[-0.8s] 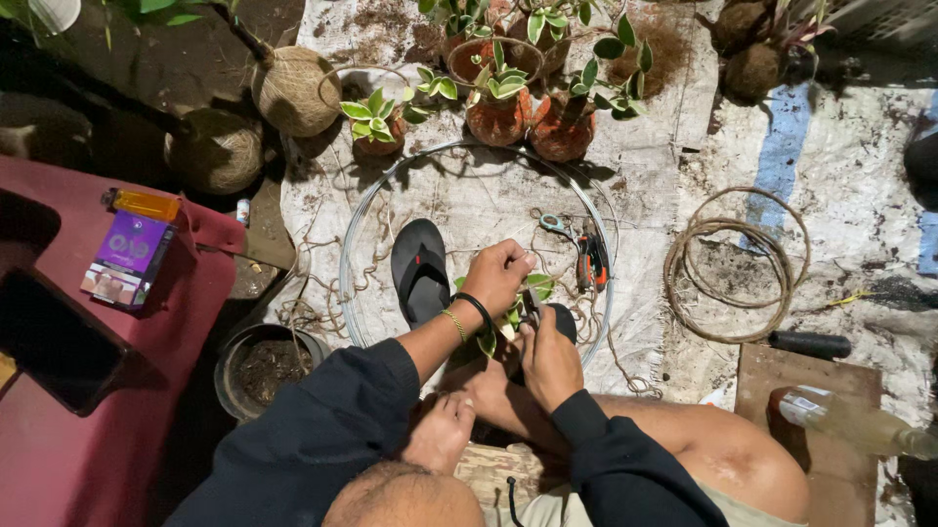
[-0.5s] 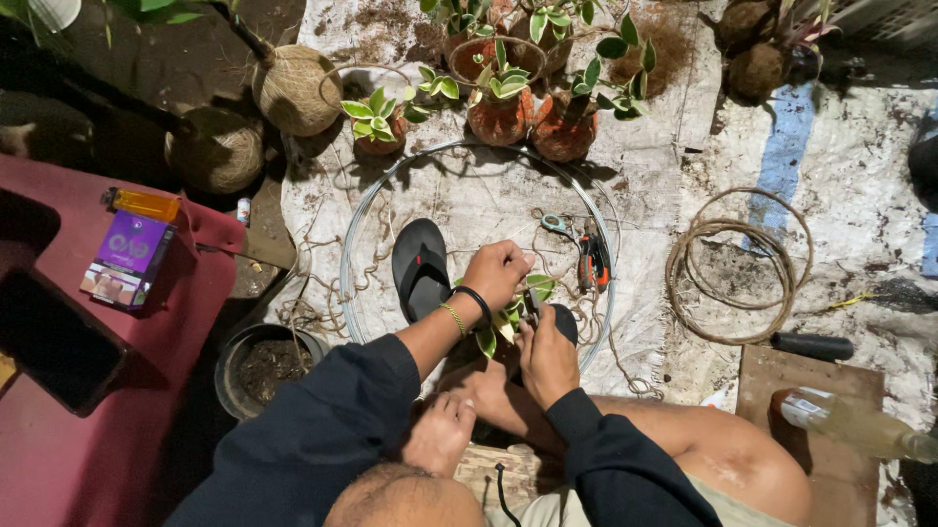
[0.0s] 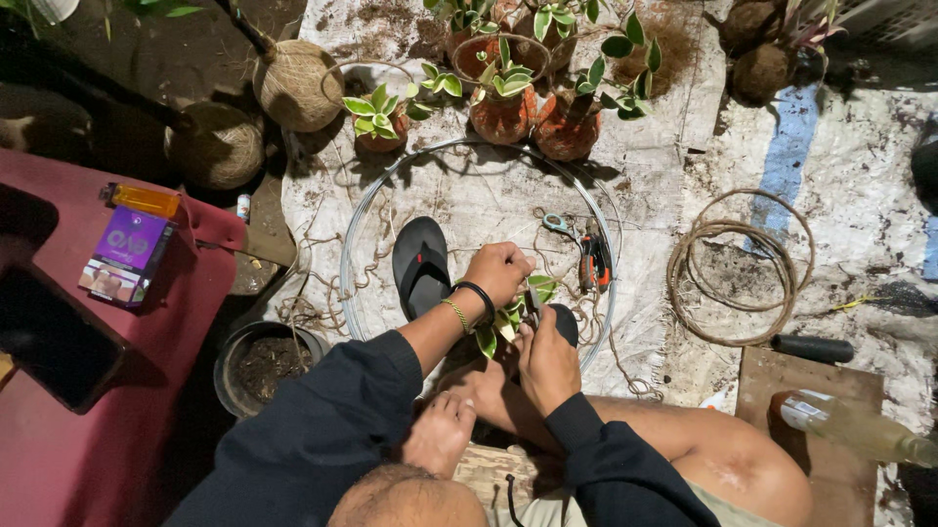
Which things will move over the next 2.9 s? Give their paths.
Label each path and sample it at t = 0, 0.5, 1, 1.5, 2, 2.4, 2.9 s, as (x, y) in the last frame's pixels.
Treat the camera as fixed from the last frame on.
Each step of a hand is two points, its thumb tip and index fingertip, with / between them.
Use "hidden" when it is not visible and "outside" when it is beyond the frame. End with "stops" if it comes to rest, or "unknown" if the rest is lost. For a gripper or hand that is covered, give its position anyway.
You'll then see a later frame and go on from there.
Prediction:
metal pliers: (531, 307) (532, 315) (554, 322) (556, 323) (565, 311) (564, 315) (530, 312)
left hand: (534, 262)/(523, 275) (538, 264)/(526, 275) (564, 283)/(552, 284) (566, 288)/(555, 286) (568, 289)/(561, 289) (556, 262)/(549, 266) (534, 253)/(525, 261)
right hand: (523, 325)/(540, 306) (529, 329)/(544, 314) (554, 352)/(567, 337) (559, 358)/(573, 342) (577, 340)/(590, 332) (564, 340)/(572, 333) (521, 329)/(531, 321)

